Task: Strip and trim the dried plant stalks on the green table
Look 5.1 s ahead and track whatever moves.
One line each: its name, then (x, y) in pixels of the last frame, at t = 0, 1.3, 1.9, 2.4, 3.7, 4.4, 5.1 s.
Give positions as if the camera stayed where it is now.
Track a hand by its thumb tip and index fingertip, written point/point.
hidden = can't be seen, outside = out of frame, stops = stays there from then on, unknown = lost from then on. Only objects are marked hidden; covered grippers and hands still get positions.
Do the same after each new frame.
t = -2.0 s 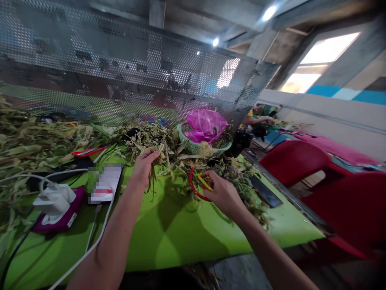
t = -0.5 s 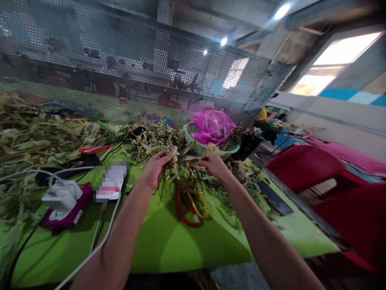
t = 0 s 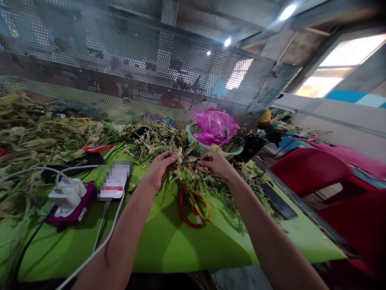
left hand: (179, 156)/(177, 157) (185, 159)/(180, 160) (187, 161)/(182, 161) (184, 169)/(185, 169) (189, 174)/(187, 170) (182, 172)/(183, 173) (178, 163)/(179, 162)
right hand: (196, 162)/(201, 163) (185, 161)/(186, 162) (186, 162)/(187, 160) (190, 166)/(189, 168) (189, 163)/(188, 164) (186, 168)/(184, 172) (184, 165)/(179, 164)

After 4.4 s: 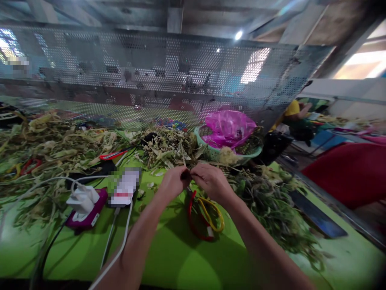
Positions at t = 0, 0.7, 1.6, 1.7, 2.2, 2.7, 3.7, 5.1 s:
left hand: (188, 179)/(190, 179) (184, 169)/(186, 168) (189, 166)/(186, 169) (192, 166)/(188, 169) (188, 174)/(187, 173) (194, 173)/(188, 174) (192, 176)/(187, 174) (186, 172)/(190, 171)
right hand: (193, 174)/(191, 179) (190, 171)/(185, 170) (192, 170)/(191, 170) (190, 170)/(190, 172) (198, 172)/(195, 173) (197, 171)/(196, 168) (194, 176)/(192, 177) (195, 171)/(191, 168)

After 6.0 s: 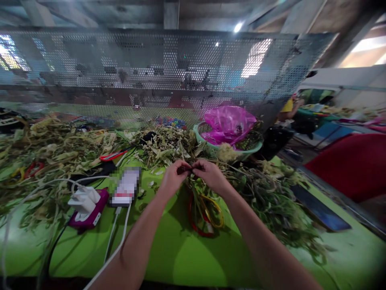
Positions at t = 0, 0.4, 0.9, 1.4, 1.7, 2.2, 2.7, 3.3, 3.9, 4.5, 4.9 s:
left hand: (190, 173)/(191, 169) (189, 172)/(193, 171) (189, 170)/(190, 169) (186, 168)/(186, 167) (188, 167)/(186, 167) (190, 168)/(187, 167) (188, 165)/(185, 165) (186, 169)/(185, 168) (189, 176)/(191, 174) (189, 168)/(187, 167) (188, 168)/(188, 168)
right hand: (193, 171)/(192, 170) (193, 170)/(192, 170) (200, 171)/(198, 171) (203, 171)/(202, 172) (201, 172)/(199, 172) (199, 171)/(198, 172) (198, 169)/(198, 167) (193, 169)/(194, 171) (192, 169)/(193, 165) (192, 169)/(190, 167) (191, 170)/(189, 170)

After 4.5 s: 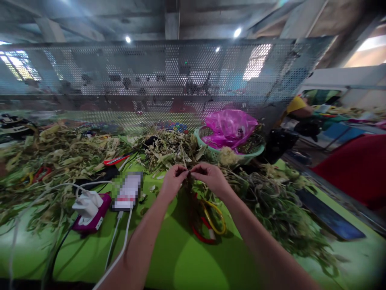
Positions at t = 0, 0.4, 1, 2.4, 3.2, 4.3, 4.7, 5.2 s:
left hand: (189, 172)/(187, 172) (188, 173)/(188, 172) (186, 177)/(189, 172) (187, 171)/(187, 173) (176, 164)/(174, 166) (193, 179)/(192, 174) (195, 177)/(193, 174) (190, 174)/(189, 172)
right hand: (192, 174)/(191, 172) (191, 175)/(190, 175) (192, 174)/(192, 176) (193, 172)/(195, 174) (194, 173)/(189, 172) (193, 171)/(195, 172) (196, 172)/(198, 173) (202, 164)/(202, 161)

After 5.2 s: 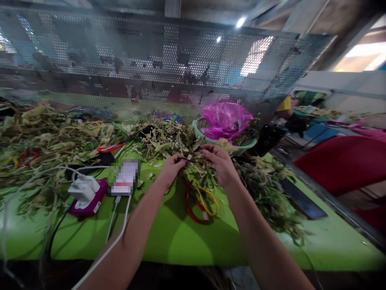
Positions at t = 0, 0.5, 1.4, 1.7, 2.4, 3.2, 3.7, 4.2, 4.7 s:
red and yellow handled scissors: (198, 199) (196, 199) (216, 185) (210, 182) (210, 183) (213, 189) (213, 189) (218, 186) (218, 184)
right hand: (202, 152)/(201, 149) (207, 210)/(198, 194) (212, 201)/(211, 176) (205, 193)/(208, 171) (211, 186)/(206, 173) (208, 190)/(204, 182) (210, 188)/(204, 182) (212, 192)/(210, 174) (212, 189)/(208, 175)

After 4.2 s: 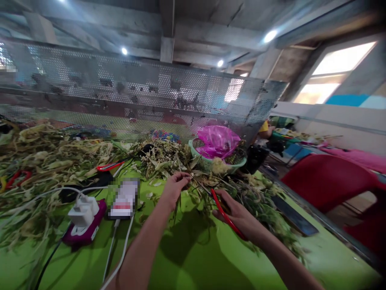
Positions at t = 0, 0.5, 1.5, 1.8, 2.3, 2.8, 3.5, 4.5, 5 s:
red and yellow handled scissors: (218, 204) (218, 202) (199, 173) (205, 171) (202, 174) (202, 175) (208, 174) (201, 183) (196, 187)
dried leafy plant stalk: (193, 182) (194, 185) (189, 183) (191, 184) (191, 185) (191, 185) (195, 183) (181, 176) (179, 174)
left hand: (193, 178)/(190, 177) (194, 182)/(193, 181) (189, 180)/(186, 175) (192, 182)/(189, 180) (193, 181)/(187, 179) (192, 181)/(187, 180) (195, 183)/(192, 181) (180, 168)/(176, 172) (176, 167)/(173, 170)
right hand: (214, 211)/(210, 192) (213, 208)/(208, 194) (190, 176)/(195, 166) (195, 174)/(199, 166) (194, 179)/(198, 168) (194, 178)/(198, 169) (198, 178)/(202, 169) (191, 186)/(192, 173) (187, 192)/(187, 180)

